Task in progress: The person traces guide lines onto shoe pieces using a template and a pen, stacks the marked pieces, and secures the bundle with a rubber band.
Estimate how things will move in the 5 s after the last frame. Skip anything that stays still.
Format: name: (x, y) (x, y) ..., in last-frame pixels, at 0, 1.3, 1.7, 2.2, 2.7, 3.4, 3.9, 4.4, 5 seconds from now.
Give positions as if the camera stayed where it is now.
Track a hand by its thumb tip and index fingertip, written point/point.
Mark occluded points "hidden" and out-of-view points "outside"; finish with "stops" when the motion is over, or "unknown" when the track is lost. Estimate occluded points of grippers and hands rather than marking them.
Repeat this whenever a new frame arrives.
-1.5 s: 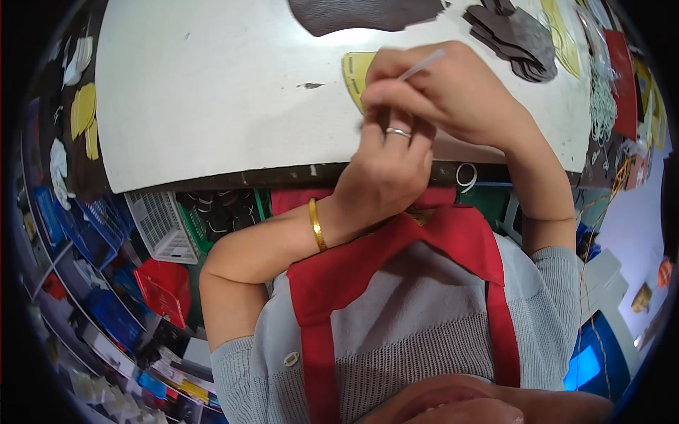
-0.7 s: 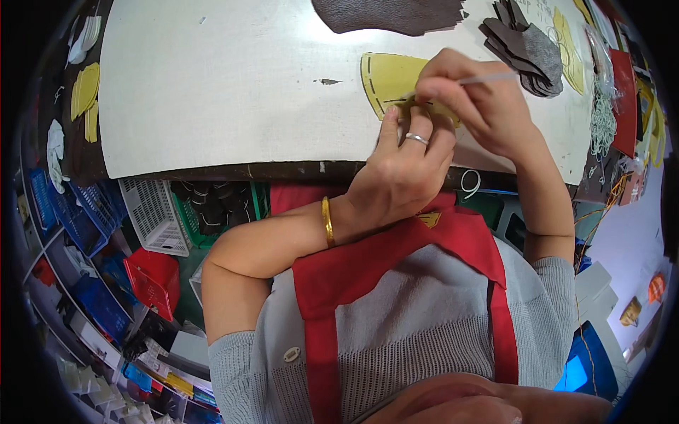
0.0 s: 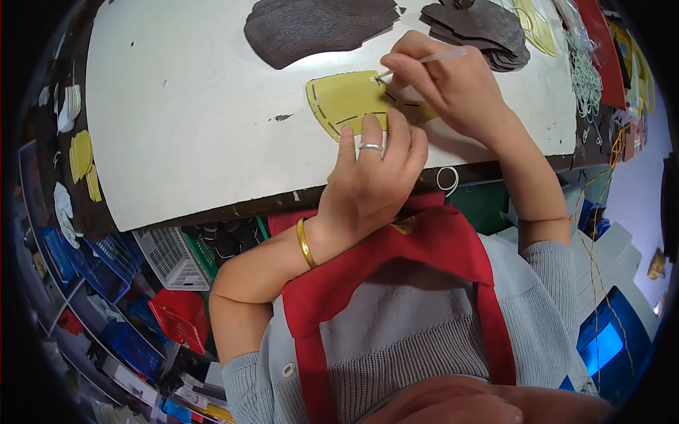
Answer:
yellow slotted template: (363, 102) (363, 102) (363, 102) (389, 84) (419, 46) (354, 103) (353, 103) (348, 99) (348, 99)
thin translucent marking pen: (424, 60) (494, 90) (469, 88) (487, 68) (502, 52) (416, 82) (444, 92) (350, 84) (379, 103)
dark brown leather shoe piece: (308, 32) (308, 32) (308, 32) (308, 32) (356, 96) hidden hidden hidden hidden
left hand: (405, 161)/(402, 132) (419, 130)/(419, 131) (389, 134)/(394, 122) (371, 119)/(383, 100) (348, 130)/(361, 108) (338, 146)/(355, 120) (342, 150)/(364, 118) (390, 159)/(391, 129) (404, 163)/(391, 135)
right hand: (388, 69)/(391, 64) (466, 81)/(443, 102) (446, 69)/(425, 74) (433, 90)/(436, 85) (471, 58)/(465, 47) (405, 97)/(406, 86) (432, 98)/(432, 85) (316, 115)/(336, 106) (338, 119)/(354, 104)

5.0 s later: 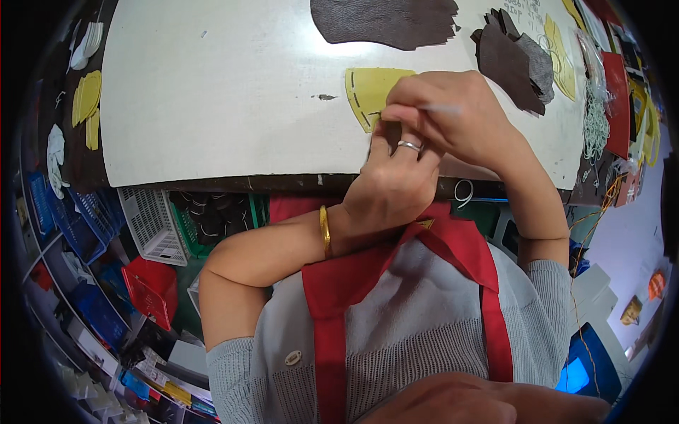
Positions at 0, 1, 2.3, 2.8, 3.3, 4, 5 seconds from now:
thin translucent marking pen: (430, 108) (525, 95) (444, 111) (491, 100) (386, 82) (430, 112) hidden
left hand: (429, 169)/(422, 140) (423, 154)/(436, 126) (368, 140)/(394, 116) (385, 151)/(417, 125) (417, 167)/(414, 144) (422, 164)/(415, 140) (408, 145)/(428, 127)
right hand: (389, 113)/(402, 103) (489, 92)/(485, 96) (436, 116)/(436, 105) (471, 110)/(481, 98) (352, 108)/(367, 96) (398, 117)/(410, 106) (474, 91)/(467, 92)

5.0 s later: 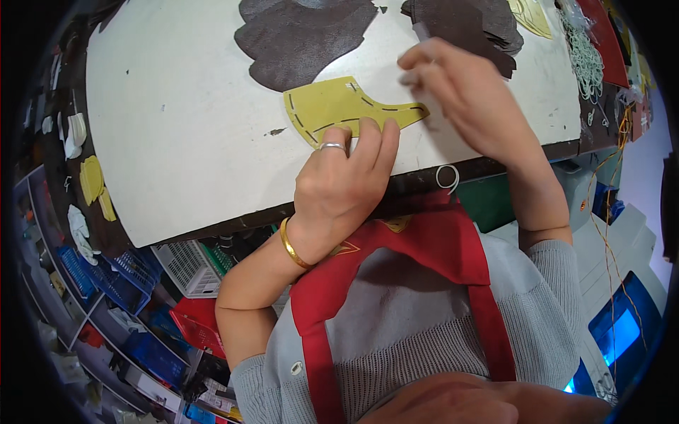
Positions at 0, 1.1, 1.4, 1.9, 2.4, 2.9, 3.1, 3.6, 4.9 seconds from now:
yellow slotted template: (346, 110) (352, 108) (352, 107) (344, 110) (344, 110) (344, 110) (344, 110) (344, 110) (450, 23)
thin translucent marking pen: hidden (416, 105) (435, 88) (445, 61) (347, 60) (375, 77) (384, 133) (429, 89) (497, 33)
left hand: (370, 149)/(383, 125) (340, 156)/(345, 135) (342, 156)/(354, 125) (380, 162)/(380, 125) (396, 163)/(385, 133) (399, 165)/(385, 135) (400, 170)/(387, 139) (395, 159)/(390, 133) (310, 79)/(307, 55)
right hand: (411, 73)/(410, 74) (401, 107)/(396, 96) (418, 100)/(415, 82) (396, 70)/(393, 63) (296, 109)/(307, 93) (309, 121)/(322, 99) (341, 149)/(356, 123) (375, 106)/(395, 97) (486, 52)/(482, 44)

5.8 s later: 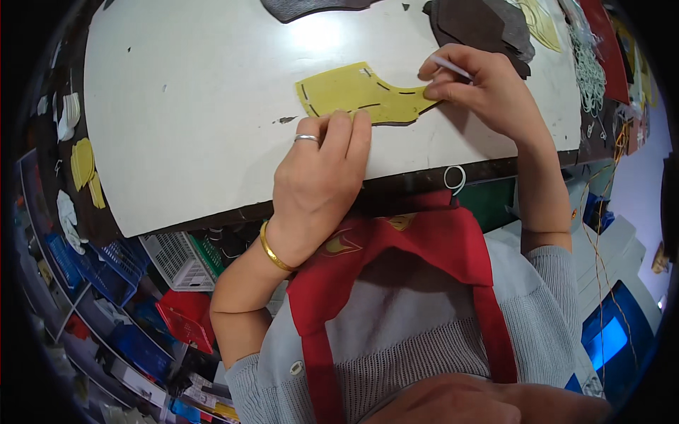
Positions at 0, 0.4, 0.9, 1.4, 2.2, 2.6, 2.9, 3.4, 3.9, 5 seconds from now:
yellow slotted template: (361, 96) (360, 100) (360, 100) (360, 100) (360, 100) (415, 53) (468, 10) (356, 100) (353, 101) (349, 100)
thin translucent marking pen: (452, 68) (470, 73) (337, 80) (468, 59) (501, 51) (482, 74) (541, 54) (416, 97) (442, 94) (390, 121)
dark brown leather shoe piece: (308, 6) (308, 6) (308, 6) (308, 6) (308, 6) (308, 6) (345, 62) hidden hidden hidden
left hand: (344, 144)/(360, 113) (368, 151)/(391, 113) (404, 159)/(394, 128) (401, 149)/(405, 118) (394, 134)/(395, 129) (377, 82)/(385, 63) (332, 100)/(331, 106) (340, 150)/(347, 128) (344, 150)/(378, 115) (404, 157)/(389, 132)
right hand: (432, 90)/(425, 75) (445, 76)/(448, 58) (312, 99)/(318, 81) (395, 79)/(401, 76) (452, 61)/(452, 65) (463, 75)/(467, 67) (509, 45)/(500, 35) (404, 97)/(398, 86) (432, 97)/(436, 84) (346, 133)/(366, 112)

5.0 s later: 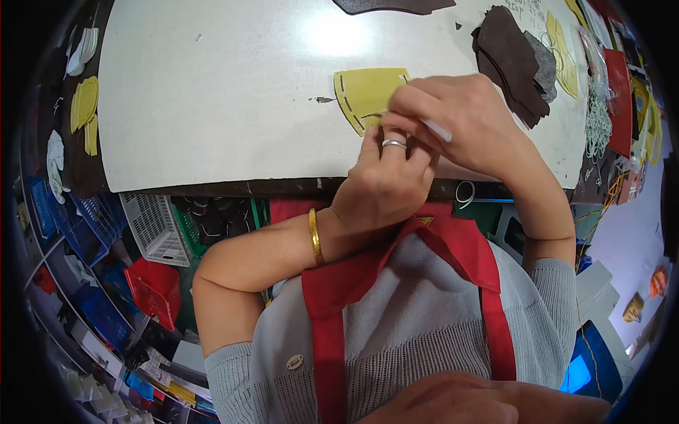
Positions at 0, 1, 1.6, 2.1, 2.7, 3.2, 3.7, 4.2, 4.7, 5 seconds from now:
yellow slotted template: (378, 95) (378, 95) (509, 46) (388, 100) (381, 101) stops
thin translucent marking pen: (428, 126) hidden (562, 113) (459, 112) (473, 120) (427, 91) (382, 128) (425, 129) (449, 83) (505, 127)
dark brown leather shoe piece: (387, 5) (387, 5) (394, 67) (411, 132) hidden hidden hidden hidden hidden hidden
left hand: (424, 164)/(415, 137) (415, 139)/(425, 126) (363, 100)/(376, 84) (364, 143)/(378, 125) (369, 146)/(405, 119) (410, 165)/(413, 131) (409, 169)/(417, 142) (416, 170)/(412, 141) (420, 152)/(424, 131) (415, 146)/(424, 129)
right hand: (386, 127)/(405, 112) (464, 80)/(460, 80) (541, 90)/(536, 81) (440, 109)/(435, 98) (456, 119)/(460, 102) (384, 118)/(386, 112) (358, 126)/(360, 114) (388, 126)/(404, 114) (421, 81)/(427, 80) (470, 116)/(483, 116)

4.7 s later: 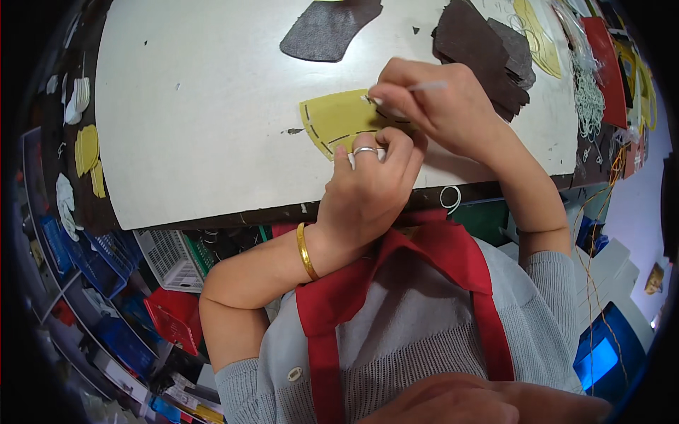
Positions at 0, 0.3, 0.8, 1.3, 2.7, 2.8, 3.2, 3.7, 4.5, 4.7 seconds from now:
yellow slotted template: (351, 119) (351, 119) (366, 103) (379, 101) (354, 113) stops
thin translucent marking pen: (412, 89) (477, 123) (428, 122) (466, 107) (401, 93) (363, 117) (332, 96) (431, 94) (473, 78) hidden
dark brown leather shoe piece: (329, 29) (329, 29) (329, 29) (324, 119) hidden hidden hidden hidden hidden hidden
left hand: (395, 163)/(397, 141) (390, 158)/(396, 140) (376, 132)/(392, 107) (343, 155)/(347, 142) (395, 173)/(391, 134) (399, 177)/(390, 138) (402, 169)/(393, 132) (400, 165)/(389, 137) (388, 147)/(398, 132) (380, 147)/(400, 127)
right hand: (381, 93)/(390, 90) (438, 119)/(454, 116) (434, 116)/(437, 105) (439, 99)/(432, 91) (356, 105)/(362, 101) (327, 137)/(342, 121) (307, 108)/(306, 95) (383, 104)/(400, 100) (435, 78)/(452, 80) (406, 103)/(411, 89)

